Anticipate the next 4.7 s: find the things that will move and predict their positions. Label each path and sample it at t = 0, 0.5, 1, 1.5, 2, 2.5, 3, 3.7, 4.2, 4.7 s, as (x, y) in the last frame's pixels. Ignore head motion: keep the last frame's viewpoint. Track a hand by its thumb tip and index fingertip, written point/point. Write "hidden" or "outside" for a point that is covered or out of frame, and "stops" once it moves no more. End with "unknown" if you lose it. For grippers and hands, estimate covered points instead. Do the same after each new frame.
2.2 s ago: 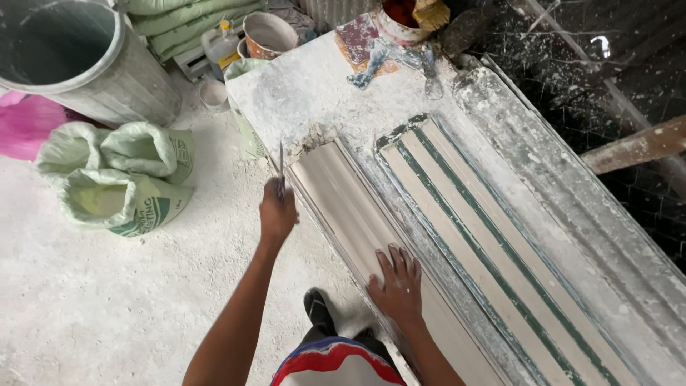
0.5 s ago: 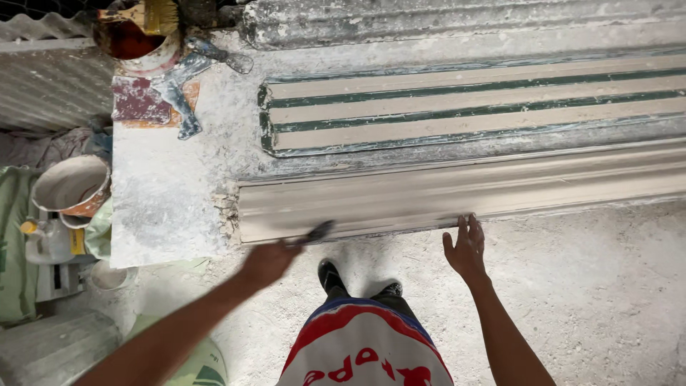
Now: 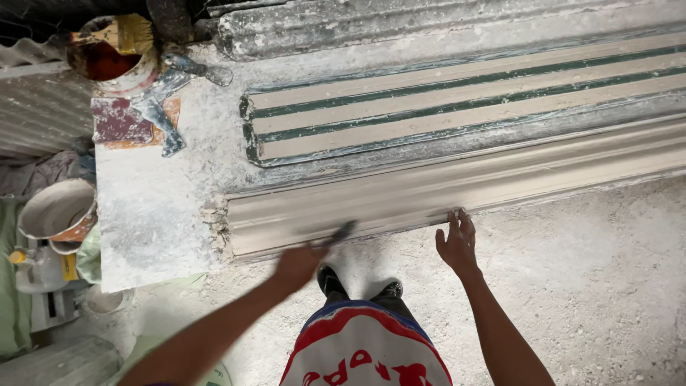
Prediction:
putty knife with patterned handle: (330, 240) (348, 240) (352, 237) (397, 229) (500, 213) (439, 224) (443, 223) (539, 210) (518, 209) (624, 189)
left hand: (318, 258)/(329, 245) (337, 257)/(345, 248) (340, 256)/(351, 242) (380, 241)/(390, 228) (486, 230)/(491, 220) (434, 242)/(431, 231) (445, 238)/(443, 230) (531, 226)/(530, 222) (502, 230)/(512, 217) (616, 205)/(620, 197)
right hand: (440, 231)/(453, 212) (447, 235)/(456, 216) (450, 238)/(455, 217) (498, 244)/(509, 225) (557, 217)/(577, 198) (574, 214)/(590, 191) (577, 218)/(590, 194) (578, 220)/(589, 194) (609, 232)/(614, 216) (673, 205)/(665, 204)

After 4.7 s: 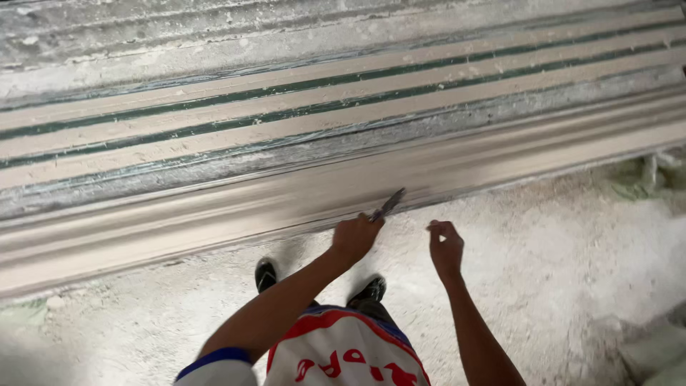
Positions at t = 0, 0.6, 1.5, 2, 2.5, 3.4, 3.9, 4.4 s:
putty knife with patterned handle: (382, 211) (289, 240) (316, 236) (367, 228) (325, 230) (399, 223) (370, 224) (357, 221)
left hand: (372, 229)/(380, 220) (282, 262)/(287, 250) (308, 257)/(314, 246) (352, 248)/(360, 237) (310, 250)/(319, 241) (386, 248)/(384, 240) (363, 241)/(365, 230) (355, 238)/(356, 231)
right hand: (435, 226)/(433, 224) (467, 205)/(487, 187) (471, 209)/(490, 189) (473, 213)/(488, 191) (478, 211)/(491, 190) (481, 215)/(492, 193) (481, 214)/(494, 192) (493, 211)/(497, 188)

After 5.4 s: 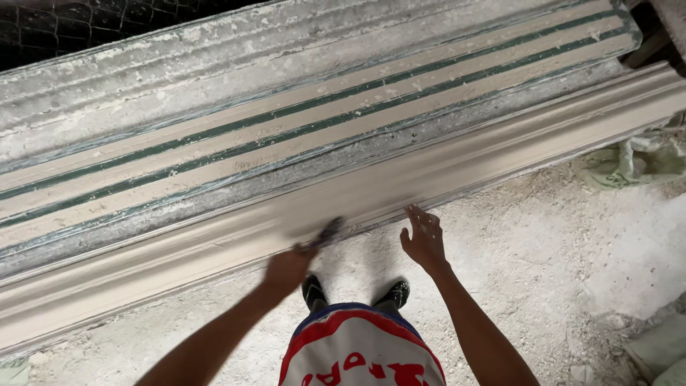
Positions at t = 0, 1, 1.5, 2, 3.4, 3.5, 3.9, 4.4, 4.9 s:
putty knife with patterned handle: (319, 239) (370, 223) (373, 221) (354, 226) (387, 229) (399, 227) (442, 209) (516, 174) (527, 175)
left hand: (305, 263)/(313, 250) (361, 241)/(364, 233) (366, 238)/(371, 229) (346, 245)/(356, 231) (373, 255)/(382, 241) (388, 249)/(394, 237) (428, 231)/(433, 223) (509, 192)/(511, 184) (521, 192)/(518, 187)
right hand: (404, 230)/(408, 207) (402, 228)/(418, 199) (449, 247)/(461, 231) (496, 259)/(500, 248) (495, 198)/(503, 177) (498, 199)/(506, 179) (509, 202)/(520, 179) (575, 172)/(583, 152) (573, 175)/(578, 153)

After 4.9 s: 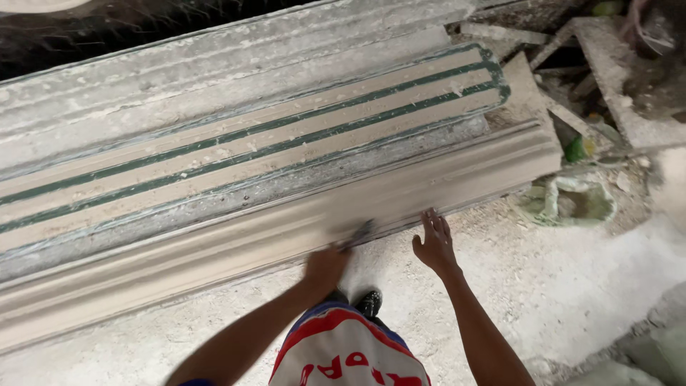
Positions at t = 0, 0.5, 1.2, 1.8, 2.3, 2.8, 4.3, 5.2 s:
putty knife with patterned handle: (354, 238) (320, 251) (413, 219) (475, 206) (514, 196) (516, 193) (443, 244) outside
left hand: (343, 258)/(345, 251) (305, 275)/(316, 259) (410, 239)/(409, 237) (469, 224)/(466, 221) (509, 212)/(498, 211) (525, 207)/(519, 204) (444, 263)/(432, 239) outside
right hand: (415, 237)/(422, 212) (426, 259)/(440, 242) (474, 240)/(467, 233) (551, 184)/(561, 171) (563, 173)/(562, 159) (565, 172)/(559, 164) (508, 215)/(506, 215) outside

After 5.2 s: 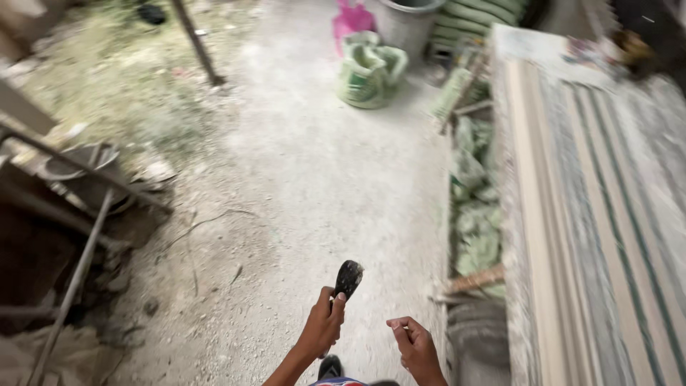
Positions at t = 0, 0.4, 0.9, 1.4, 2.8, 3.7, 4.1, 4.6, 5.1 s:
putty knife with patterned handle: (343, 289) (339, 209) (367, 79) (448, 35) (530, 30) (539, 39) (531, 10) (532, 20) (530, 35)
left hand: (341, 295)/(339, 302) (337, 209)/(341, 226) (370, 76)/(372, 91) (452, 25)/(445, 37) (509, 53)/(517, 51) (513, 30)/(523, 24) (523, 9)/(528, 13) (527, 15)/(531, 22) (524, 28)/(524, 34)
right hand: (395, 322)/(388, 325) (385, 212)/(379, 215) (409, 95)/(405, 104) (442, 46)/(450, 46) (526, 24)/(533, 33) (538, 35)/(535, 44) (530, 6)/(528, 20) (514, 90)/(527, 98) (519, 109)/(526, 119)

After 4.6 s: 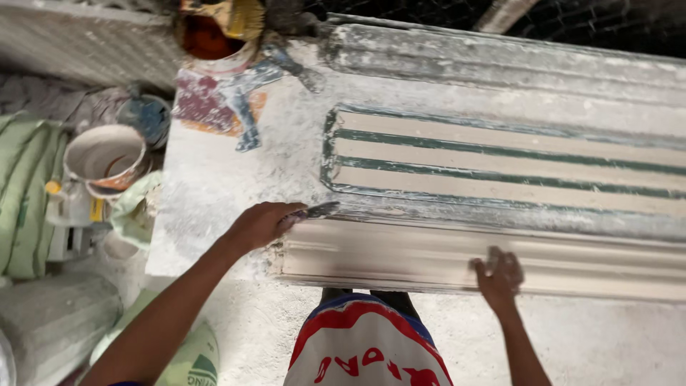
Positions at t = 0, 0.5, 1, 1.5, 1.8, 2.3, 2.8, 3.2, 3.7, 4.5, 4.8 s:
putty knife with patterned handle: (308, 213) (340, 219) (438, 229) (394, 231) (403, 232) (459, 239) (376, 219) (361, 224) (501, 241) (533, 244) (416, 240)
left hand: (295, 223)/(304, 212) (321, 227)/(335, 227) (413, 241)/(433, 230) (381, 239)/(383, 237) (383, 242)/(400, 235) (443, 239)/(437, 239) (370, 226)/(358, 227) (346, 236)/(360, 219) (487, 247)/(481, 243) (516, 249)/(513, 241) (390, 252)/(417, 240)
right hand: (470, 260)/(488, 245) (508, 259)/(524, 252) (506, 263)/(523, 253) (503, 264)/(522, 255) (499, 263)/(518, 253) (493, 263)/(520, 253) (483, 266)/(516, 253) (530, 269)/(566, 267) (530, 271)/(569, 271) stops

